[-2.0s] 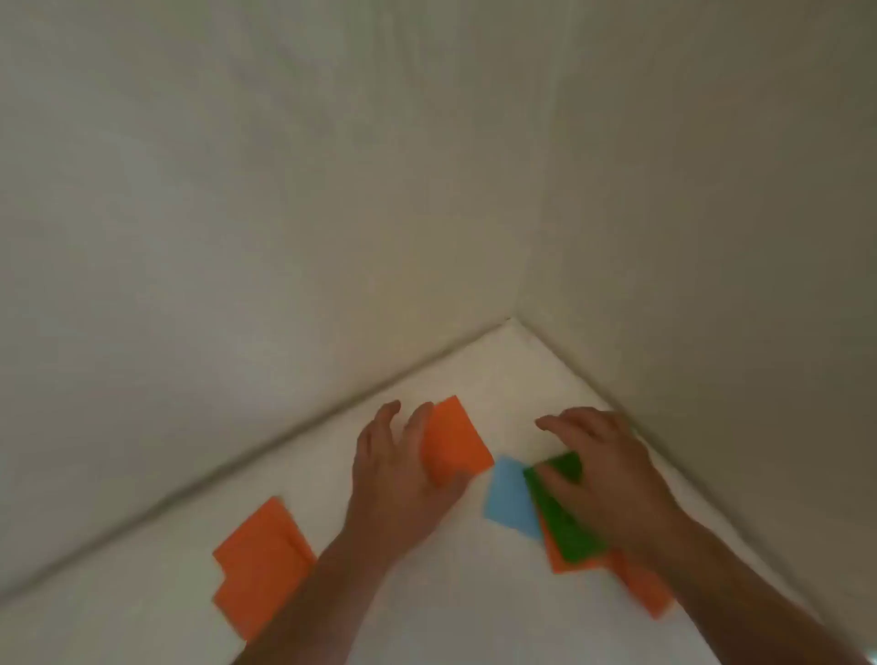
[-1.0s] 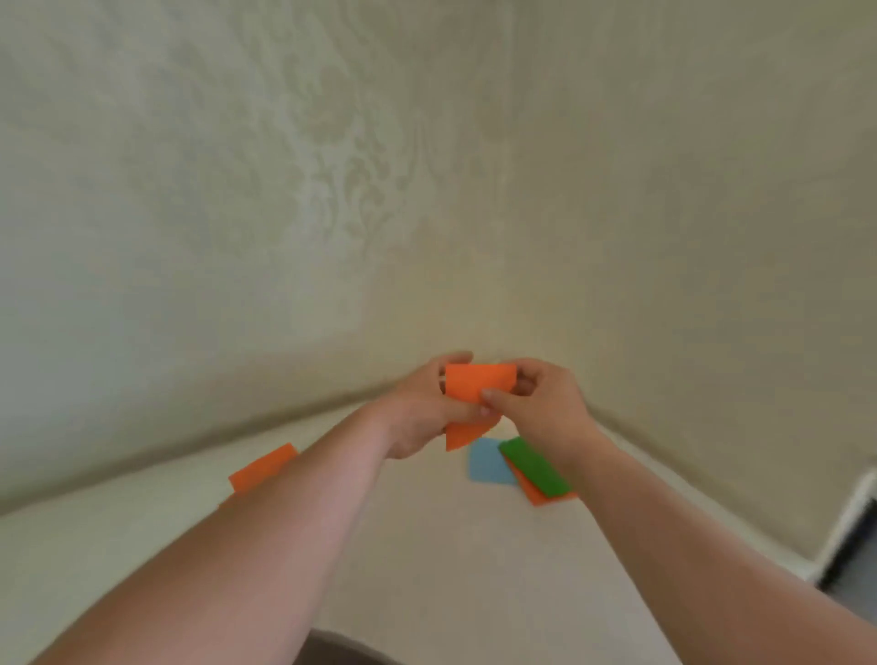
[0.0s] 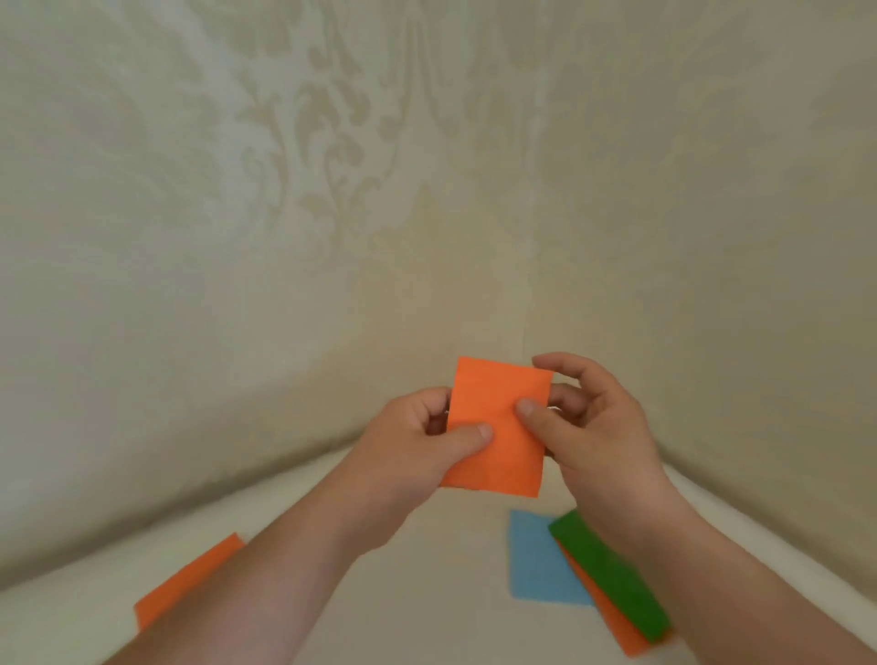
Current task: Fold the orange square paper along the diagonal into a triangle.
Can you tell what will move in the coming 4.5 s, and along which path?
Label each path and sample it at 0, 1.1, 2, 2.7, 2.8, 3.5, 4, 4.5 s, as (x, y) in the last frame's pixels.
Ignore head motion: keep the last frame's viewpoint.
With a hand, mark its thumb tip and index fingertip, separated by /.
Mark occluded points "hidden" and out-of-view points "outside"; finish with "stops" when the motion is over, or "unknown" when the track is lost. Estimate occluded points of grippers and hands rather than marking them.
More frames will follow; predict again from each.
orange paper sheet: (496, 426) (467, 461) (477, 456) (474, 464) (474, 451) (479, 463) (450, 459) (465, 470)
left hand: (489, 429)/(496, 414) (451, 454)/(458, 426) (454, 464)/(451, 475) (446, 455)/(425, 402) (450, 455)/(429, 401) (442, 449)/(429, 392) (435, 426)/(388, 380) (440, 455)/(433, 413)
right hand: (521, 403)/(534, 360) (506, 472)/(500, 458) (544, 455)/(524, 445) (509, 485)/(507, 464) (511, 483)/(511, 462) (534, 446)/(516, 390) (502, 496)/(478, 465) (508, 482)/(484, 470)

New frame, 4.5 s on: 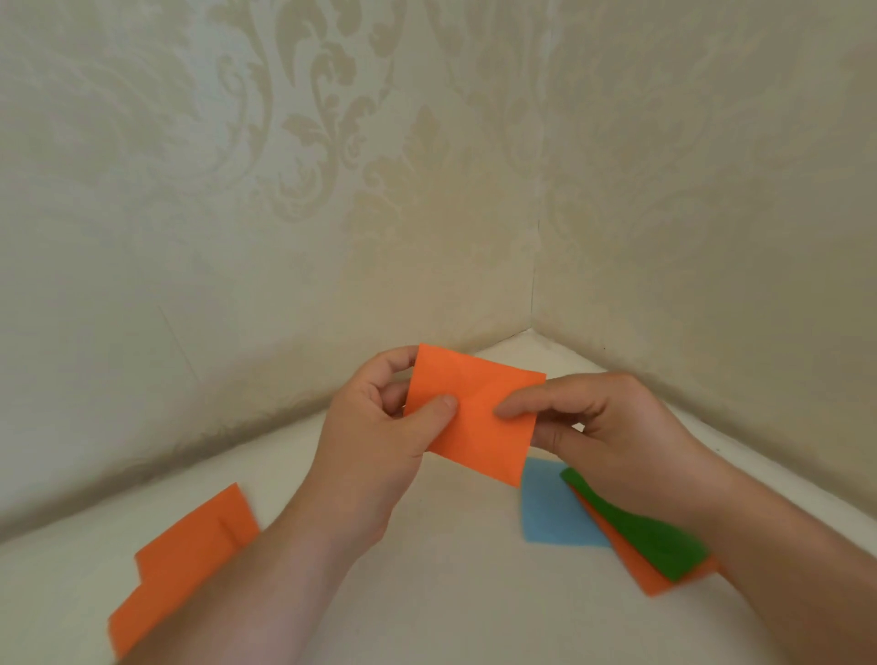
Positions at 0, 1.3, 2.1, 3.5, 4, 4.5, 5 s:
orange paper sheet: (474, 413) (497, 439) (499, 444) (496, 429) (494, 437) (489, 425) (488, 420)
left hand: (446, 399)/(438, 356) (486, 429)/(504, 393) (484, 416)/(488, 385) (475, 409)/(477, 403) (470, 411)/(478, 404) (464, 405)/(463, 398) (456, 399)/(454, 392)
right hand: (520, 425)/(495, 409) (514, 430)/(531, 424) (512, 432)/(524, 409) (533, 381)/(538, 347) (541, 390)/(541, 339) (504, 415)/(505, 367) (500, 421)/(502, 367)

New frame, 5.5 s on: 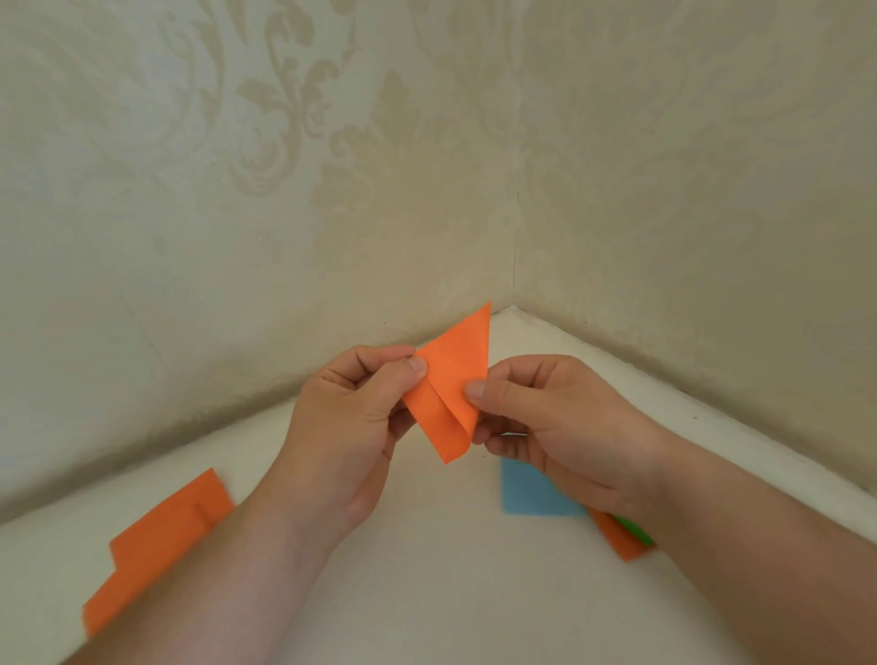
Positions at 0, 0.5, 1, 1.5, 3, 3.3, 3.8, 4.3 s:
orange paper sheet: (451, 384) (443, 374) (439, 369) (463, 389) (472, 410) (485, 413) (485, 403) (473, 388)
left hand: (418, 364)/(416, 360) (412, 358)/(408, 355) (405, 355)/(402, 353) (438, 367)/(427, 360) (437, 385)/(438, 378) (448, 398)/(464, 387) (458, 400)/(461, 408) (449, 382)/(458, 398)
right hand: (467, 390)/(473, 412) (457, 409)/(458, 395) (453, 413)/(446, 400) (475, 369)/(492, 389) (515, 338)/(551, 353) (508, 331)/(516, 349) (490, 379)/(512, 393) (489, 365)/(501, 390)

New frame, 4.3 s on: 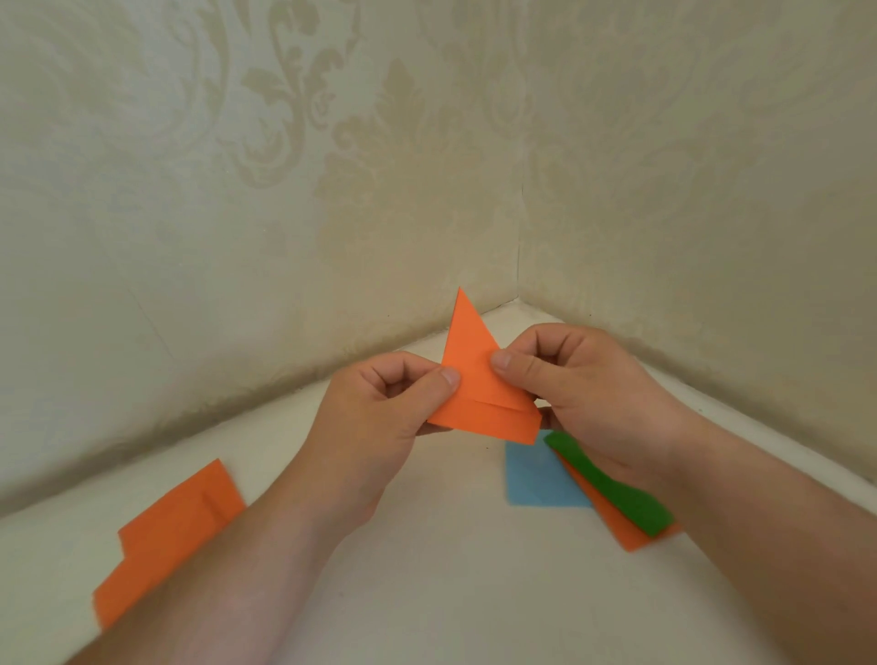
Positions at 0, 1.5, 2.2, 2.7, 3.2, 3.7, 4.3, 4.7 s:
orange paper sheet: (478, 380) (507, 409) (526, 438) (467, 413) (498, 384) (504, 381) (478, 346) (482, 330)
left hand: (454, 374)/(462, 389) (478, 398)/(481, 420) (501, 418)/(500, 425) (468, 381)/(442, 332) (457, 379)/(455, 362) (440, 367)/(454, 354) (445, 360)/(449, 349) (444, 370)/(447, 347)
right hand: (494, 356)/(506, 381) (506, 354)/(510, 366) (509, 350)/(507, 353) (479, 399)/(472, 373) (499, 370)/(501, 365) (513, 356)/(511, 352) (511, 339)/(506, 336) (495, 377)/(494, 345)

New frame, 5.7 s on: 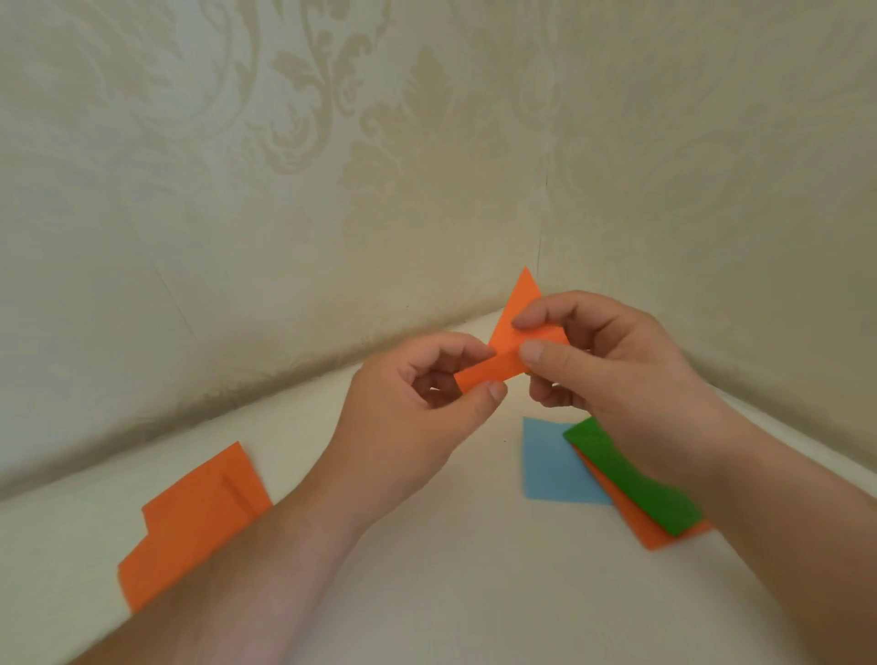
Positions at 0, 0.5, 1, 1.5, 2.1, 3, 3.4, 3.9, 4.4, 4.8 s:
orange paper sheet: (514, 337) (509, 348) (510, 385) (522, 394) (527, 408) (543, 427) (530, 407) (519, 403) (483, 377) (504, 384)
left hand: (501, 386)/(497, 353) (488, 375)/(499, 350) (474, 354)/(475, 339) (459, 345)/(476, 356) (474, 352)/(489, 369) (500, 380)/(487, 391) (463, 366)/(473, 384) (466, 355)/(476, 355) (475, 364)/(455, 331) (485, 369)/(493, 371)
right hand: (523, 348)/(517, 335) (524, 351)/(517, 345) (518, 350)/(515, 358) (518, 356)/(516, 357) (508, 365)/(510, 378) (508, 374)/(512, 393) (520, 369)/(535, 389) (515, 349)/(549, 385) (518, 342)/(512, 375) (506, 349)/(512, 353)

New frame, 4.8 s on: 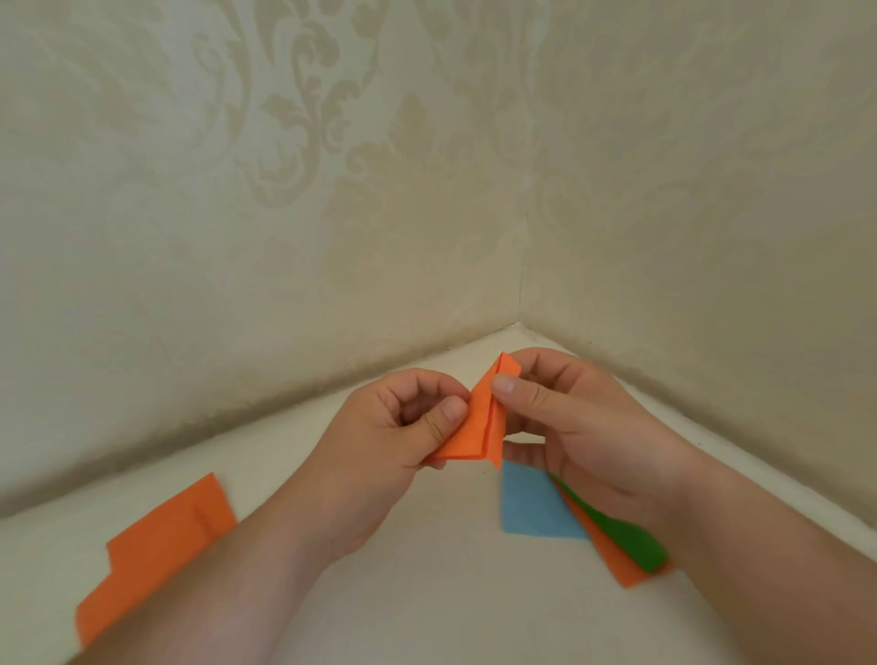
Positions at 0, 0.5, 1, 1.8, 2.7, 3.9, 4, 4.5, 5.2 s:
orange paper sheet: (481, 418) (486, 411) (451, 438) (453, 372) (473, 339) (472, 328) (472, 331) (473, 334) (468, 344)
left hand: (462, 403)/(471, 404) (479, 457)/(476, 381) (447, 385)/(433, 351) (433, 385)/(440, 349) (458, 399)/(452, 383) (457, 379)/(441, 378) (453, 378)/(433, 379) (457, 382)/(420, 350) (470, 404)/(473, 387)
right hand: (482, 384)/(489, 387) (508, 382)/(505, 346) (470, 428)/(479, 433) (489, 419)/(470, 388) (502, 407)/(493, 385) (488, 373)/(508, 380) (486, 373)/(509, 382) (490, 367)/(536, 348) (484, 388)/(485, 374)

